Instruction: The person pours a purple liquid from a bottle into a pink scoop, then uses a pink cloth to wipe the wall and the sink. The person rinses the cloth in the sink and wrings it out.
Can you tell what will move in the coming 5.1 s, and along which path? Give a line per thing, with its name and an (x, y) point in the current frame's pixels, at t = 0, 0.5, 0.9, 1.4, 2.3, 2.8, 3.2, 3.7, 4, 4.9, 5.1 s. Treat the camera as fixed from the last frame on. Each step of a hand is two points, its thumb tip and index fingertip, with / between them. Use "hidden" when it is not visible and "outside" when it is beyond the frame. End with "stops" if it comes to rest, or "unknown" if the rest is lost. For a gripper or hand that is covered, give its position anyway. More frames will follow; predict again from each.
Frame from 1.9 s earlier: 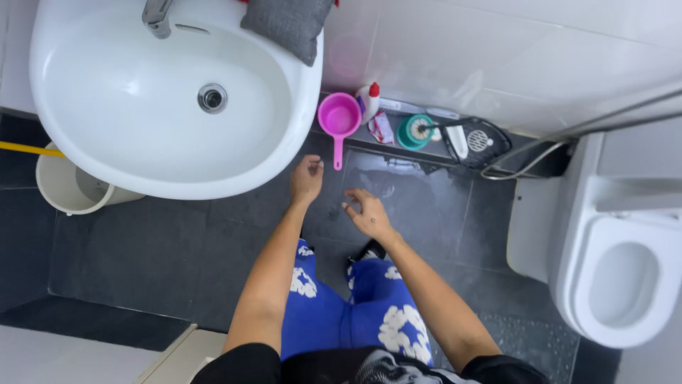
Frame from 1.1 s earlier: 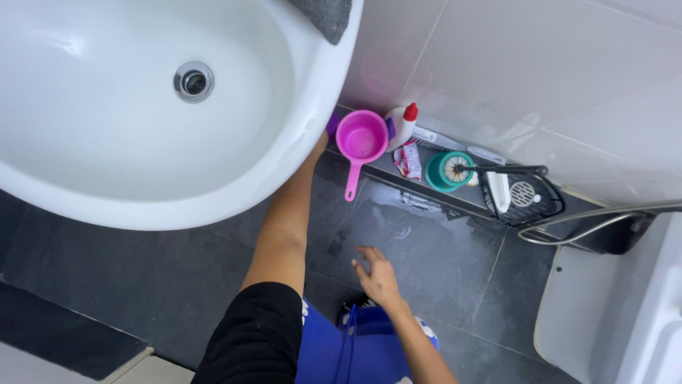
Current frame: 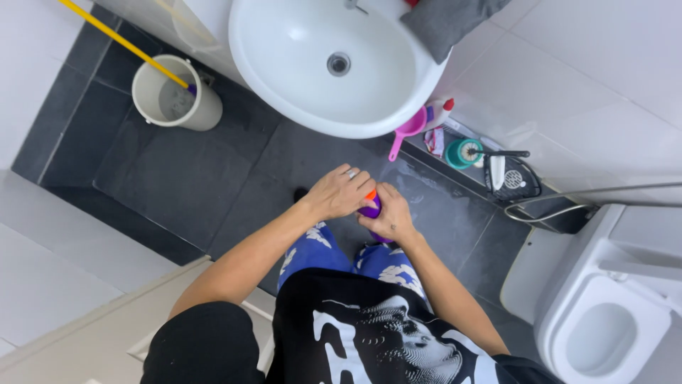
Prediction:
purple plastic bottle: (373, 213) (365, 182) (391, 200) (428, 218) (428, 133) (464, 149) (582, 171) (667, 155) (668, 150) (673, 143) (669, 144)
orange bottle cap: (370, 195) (384, 149) (421, 173) (452, 186) (387, 4) stops
left hand: (369, 202)/(366, 187) (378, 157)/(397, 143) (413, 180)/(432, 164) (450, 197)/(467, 177) (391, 17)/outside (385, 40)/(381, 6) (568, 106)/(578, 93) outside outside outside outside
right hand: (360, 216)/(370, 193) (358, 167)/(382, 149) (388, 182)/(415, 169) (419, 203)/(445, 182) (415, 118)/(448, 109) (458, 134)/(488, 131) (589, 150)/(618, 152) (672, 131)/outside (669, 129)/outside outside outside

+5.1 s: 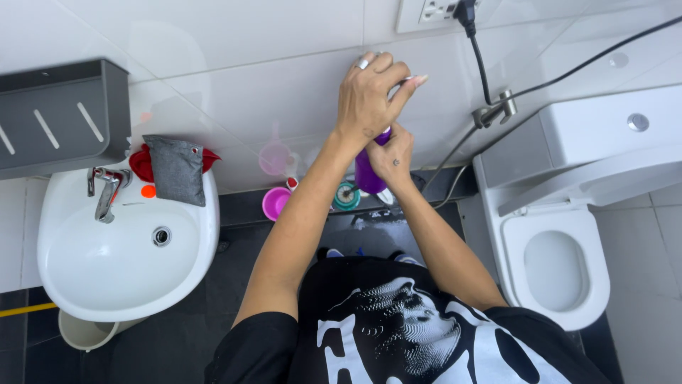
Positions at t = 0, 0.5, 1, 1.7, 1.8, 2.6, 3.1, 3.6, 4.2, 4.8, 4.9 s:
purple plastic bottle: (371, 166) (369, 167) (370, 166) (375, 155) (375, 159) (374, 162) (371, 157) (364, 169) (365, 209) (323, 276) (326, 280)
chrome tap handle with blue dot: (401, 83) (402, 82) (402, 82) (409, 77) (410, 79) (382, 99) (377, 89) (384, 72) hidden hidden hidden
left hand: (422, 82)/(402, 85) (421, 82)/(401, 85) (420, 84)/(402, 84) (420, 82)/(403, 82) (420, 83)/(403, 83) (423, 101)/(400, 105) (408, 104)/(387, 117) (331, 180)/(336, 166) (315, 280)/(314, 274) (306, 261)/(334, 257) (310, 265)/(335, 262)
right hand: (365, 131)/(375, 132) (366, 129)/(374, 130) (364, 129)/(372, 128) (363, 132)/(370, 128) (363, 134)/(370, 130) (364, 132)/(367, 127) (361, 132)/(365, 133) (357, 137)/(363, 136) (361, 181)/(367, 184) (306, 270)/(316, 252) (308, 275)/(317, 255)

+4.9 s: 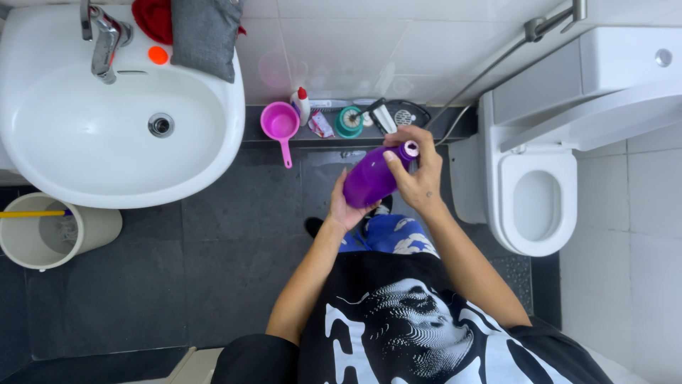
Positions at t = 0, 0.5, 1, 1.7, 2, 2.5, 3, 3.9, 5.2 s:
purple plastic bottle: (376, 176) (404, 195) (496, 205) (405, 237) (368, 238) (390, 239) (379, 238) (342, 253) (351, 246)
left hand: (342, 170)/(367, 170) (358, 195)/(358, 185) (436, 201)/(436, 192) (355, 247)/(351, 239) (309, 250)/(311, 242) (321, 253)/(326, 243) (312, 259)/(317, 246) (304, 262)/(305, 250) (299, 250)/(299, 238)
right hand: (389, 151)/(400, 131) (454, 149)/(458, 170) (552, 182)/(540, 193) (442, 180)/(438, 197) (412, 195)/(409, 212) (428, 188)/(423, 203) (418, 187)/(414, 202) (395, 194)/(393, 210) (394, 182)/(393, 197)

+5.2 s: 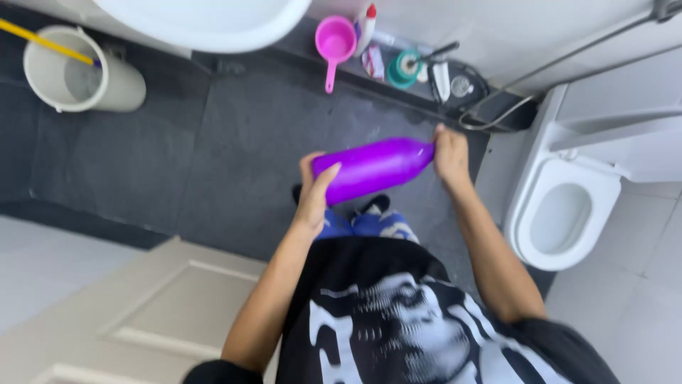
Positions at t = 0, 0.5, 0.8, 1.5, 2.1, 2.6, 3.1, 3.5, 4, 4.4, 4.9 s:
purple plastic bottle: (372, 169) (329, 157) (312, 146) (309, 118) (379, 90) (370, 94) (372, 113) (382, 133) (378, 167) (390, 172) (396, 161)
pink plastic scoop: (336, 41) (336, 41) (336, 41) (336, 41) (336, 41) (336, 40) (327, 51) (345, 85) (344, 111) (340, 131) (328, 128)
left hand: (320, 152)/(323, 142) (280, 154)/(303, 151) (264, 141)/(288, 140) (263, 130)/(286, 129) (342, 125)/(344, 127) (341, 85)/(319, 76) (326, 89)/(324, 91) (336, 131)/(328, 132) (335, 150)/(325, 144) (334, 164)/(326, 154) (331, 161)/(324, 156)
right hand: (443, 117)/(434, 136) (411, 100)/(387, 123) (416, 82)/(384, 95) (321, 113)/(330, 72) (366, 104)/(396, 63) (361, 108)/(383, 76) (364, 127)/(385, 96) (376, 153)/(387, 111) (368, 179)/(385, 136) (375, 188)/(380, 145) (373, 185)/(370, 131)

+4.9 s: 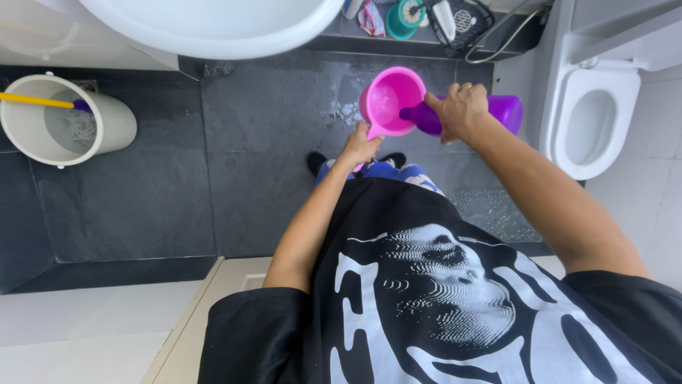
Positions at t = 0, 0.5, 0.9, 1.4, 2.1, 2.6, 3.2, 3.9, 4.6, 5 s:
purple plastic bottle: (464, 115) (466, 95) (466, 90) (460, 87) (459, 94) (433, 126) (418, 142) (429, 161) (417, 163) (412, 164)
pink plastic scoop: (393, 102) (383, 106) (383, 106) (380, 104) (379, 104) (380, 103) (392, 109) (392, 100) (391, 99) (384, 100)
right hand: (446, 145)/(427, 93) (447, 129)/(420, 75) (447, 124)/(419, 75) (438, 106)/(414, 77) (438, 111)/(418, 81) (412, 136)/(426, 91) (389, 150)/(425, 98) (419, 153)/(425, 146) (414, 153)/(410, 150) (392, 153)/(413, 143)

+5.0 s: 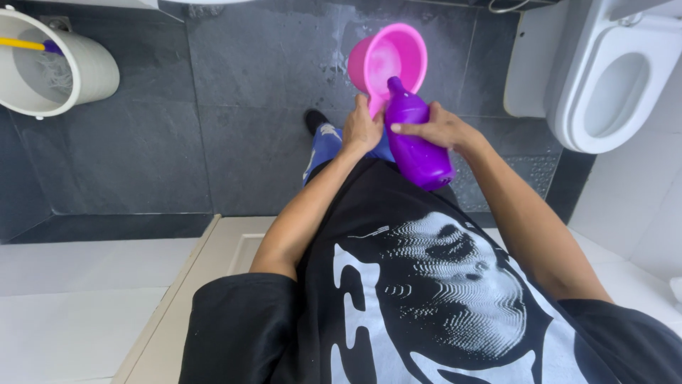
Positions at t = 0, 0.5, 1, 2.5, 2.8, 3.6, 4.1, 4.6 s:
purple plastic bottle: (417, 138) (416, 138) (419, 142) (420, 143) (422, 142) (420, 137) (486, 87) outside
pink plastic scoop: (390, 63) (389, 63) (395, 63) (393, 64) (394, 65) (395, 69) (401, 50) (427, 21)
left hand: (381, 108)/(365, 100) (381, 108)/(365, 100) (386, 107)/(370, 103) (384, 110)/(369, 105) (385, 108)/(370, 105) (388, 109)/(372, 105) (392, 97)/(376, 90) (418, 72)/(403, 75)
right hand: (395, 125)/(420, 112) (399, 132)/(423, 110) (410, 135)/(414, 122) (407, 138)/(424, 111) (405, 135)/(432, 115) (421, 149)/(440, 117) (476, 112)/(495, 80) outside

